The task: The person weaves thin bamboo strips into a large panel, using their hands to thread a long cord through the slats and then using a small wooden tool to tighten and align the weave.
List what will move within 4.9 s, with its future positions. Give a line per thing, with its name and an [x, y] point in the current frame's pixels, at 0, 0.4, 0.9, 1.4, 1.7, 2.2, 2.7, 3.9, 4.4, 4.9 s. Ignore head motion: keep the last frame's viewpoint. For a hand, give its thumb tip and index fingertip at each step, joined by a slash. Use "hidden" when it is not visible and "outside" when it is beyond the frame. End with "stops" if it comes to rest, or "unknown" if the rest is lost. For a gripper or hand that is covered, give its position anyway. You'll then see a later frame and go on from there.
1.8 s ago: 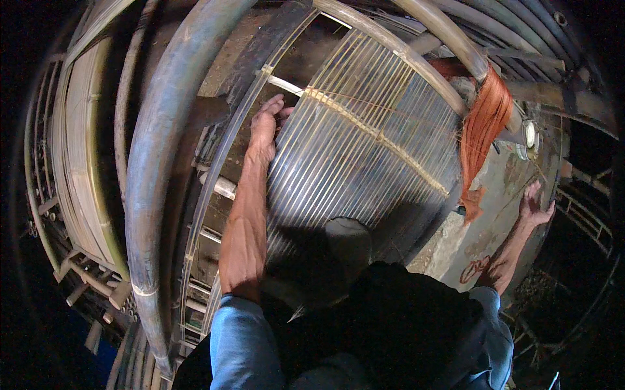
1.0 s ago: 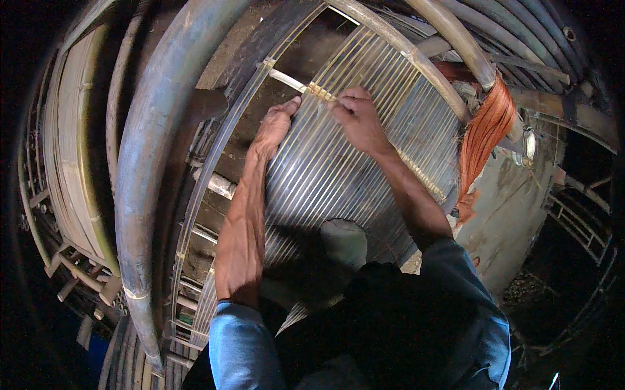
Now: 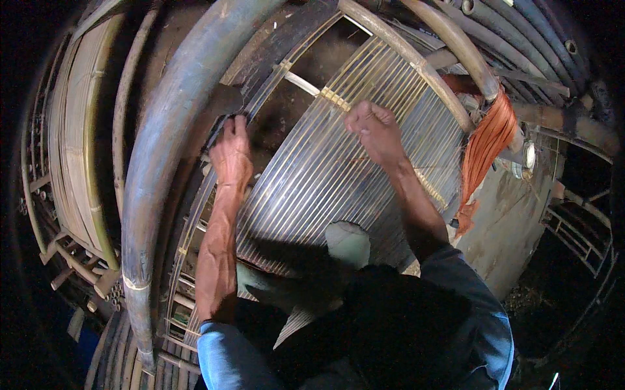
long thin bamboo strip: [200, 207] [221, 226] [217, 234] [190, 255] [198, 256] [212, 244] [219, 238] [219, 244] stops
thin orange cord: [349, 122] [346, 112] [335, 113] hidden hidden hidden [363, 162] [280, 105] [293, 71] [307, 63]
left hand: [247, 139]/[242, 122] [264, 158]/[262, 151] [261, 168]/[257, 174] [227, 227]/[212, 223] [212, 249]/[207, 252] [217, 261]/[214, 261] [206, 276]/[201, 270] [263, 148]/[277, 145] [278, 121]/[272, 122] [296, 92]/[301, 93]
right hand: [357, 105]/[353, 127] [355, 105]/[341, 120] [338, 108]/[332, 122] [294, 131]/[293, 113] [246, 187]/[251, 167] [265, 172]/[265, 151] [330, 57]/[349, 53] [319, 64]/[305, 59] [320, 70]/[309, 63] [337, 68]/[332, 69]

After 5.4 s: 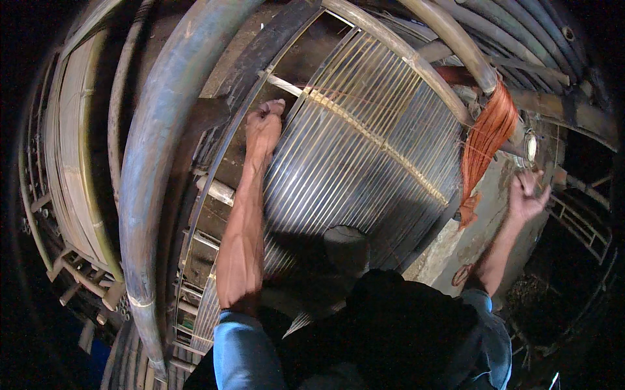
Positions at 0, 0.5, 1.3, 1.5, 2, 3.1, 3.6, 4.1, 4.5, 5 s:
thin orange cord: [400, 122] [294, 98] [302, 127] [335, 138] [337, 140] [326, 154] hidden hidden hidden hidden
thin orange cord: [259, 276] [259, 276] [259, 276] [259, 276] [259, 276] [259, 276] [259, 276] [248, 273] [214, 314] [195, 281]
left hand: [279, 102]/[281, 104] [281, 82]/[284, 95] [273, 91]/[278, 92] [287, 91]/[285, 90] [291, 99]/[295, 97] [285, 101]/[291, 99] [217, 241]/[212, 240] [232, 253]/[238, 255] [212, 310]/[214, 304] [190, 293]/[191, 289]
right hand: [550, 188]/[541, 174] [430, 130]/[446, 113] [335, 184]/[334, 180] [354, 149]/[359, 149] [360, 172]/[368, 180] [344, 222]/[350, 228] [238, 226]/[240, 212] [226, 236]/[226, 224] [235, 290]/[213, 283] [219, 234]/[212, 221]

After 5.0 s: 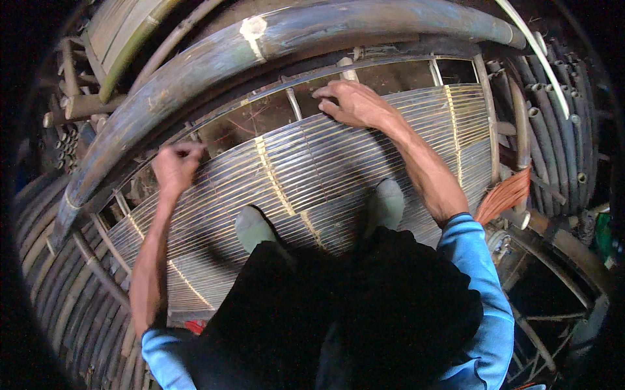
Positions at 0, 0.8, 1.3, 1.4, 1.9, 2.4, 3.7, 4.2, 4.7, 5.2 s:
thin orange cord: [256, 122] [307, 97] [299, 141] [300, 138] [291, 140] [293, 140] [255, 219] [306, 134] stops
thin orange cord: hidden hidden hidden hidden hidden hidden hidden [217, 185] [210, 178] [167, 213]
left hand: [198, 146]/[199, 146] [295, 114]/[295, 102] [304, 192]/[302, 189] [293, 201]/[293, 198] [264, 164]/[276, 153] [238, 243]/[246, 242] [189, 273]/[196, 292] [203, 294]/[205, 301] [200, 186]/[194, 185] [135, 243]/[143, 243]
right hand: [322, 106]/[317, 95] [382, 159]/[387, 158] [395, 90]/[390, 79] [341, 97]/[343, 88] [302, 128]/[304, 126] [318, 98]/[314, 95] [287, 180]/[298, 171] [229, 152]/[243, 148] stops

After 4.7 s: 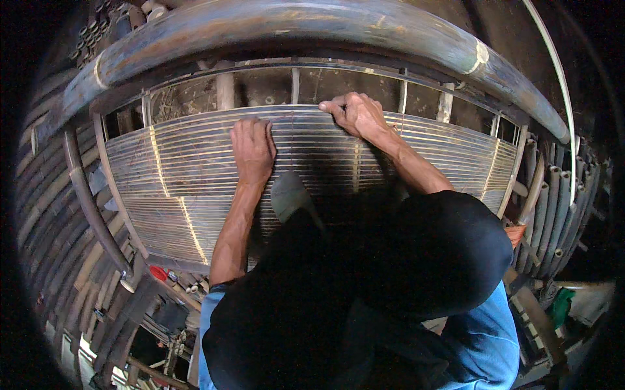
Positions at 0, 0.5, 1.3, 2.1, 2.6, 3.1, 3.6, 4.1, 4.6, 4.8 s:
thin orange cord: [283, 122] [227, 141] [296, 109] [244, 150] [251, 164] [265, 153] [282, 122] [279, 117] [266, 146] [279, 140]
left hand: [269, 126]/[266, 122] [165, 164]/[174, 167] [284, 89]/[280, 81] [190, 199]/[187, 219] [166, 300]/[173, 305] [186, 314]/[186, 321] [273, 134]/[267, 129] [229, 128]/[243, 142] [213, 147]/[229, 172] [224, 154]/[239, 178]
right hand: [324, 104]/[330, 109] [324, 104]/[332, 109] [312, 94]/[308, 94] [313, 91]/[313, 89] [307, 106]/[312, 109] [308, 107]/[312, 108] [305, 105]/[305, 93] [305, 107]/[304, 104] [273, 146]/[273, 136] [278, 155]/[283, 153]

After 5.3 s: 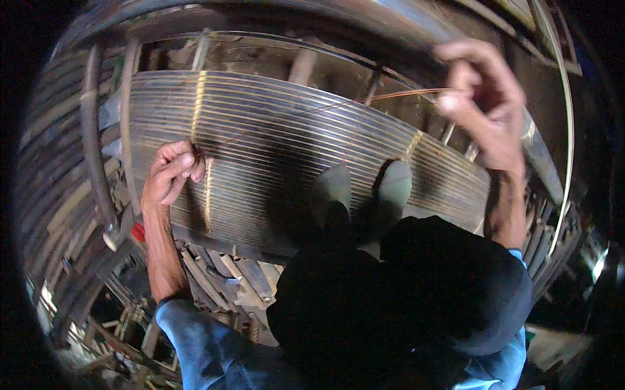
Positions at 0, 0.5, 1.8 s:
thin orange cord: [356, 100] [392, 34] hidden
left hand: [190, 153]/[186, 170] [153, 245]/[156, 243] [172, 67]/[166, 70]

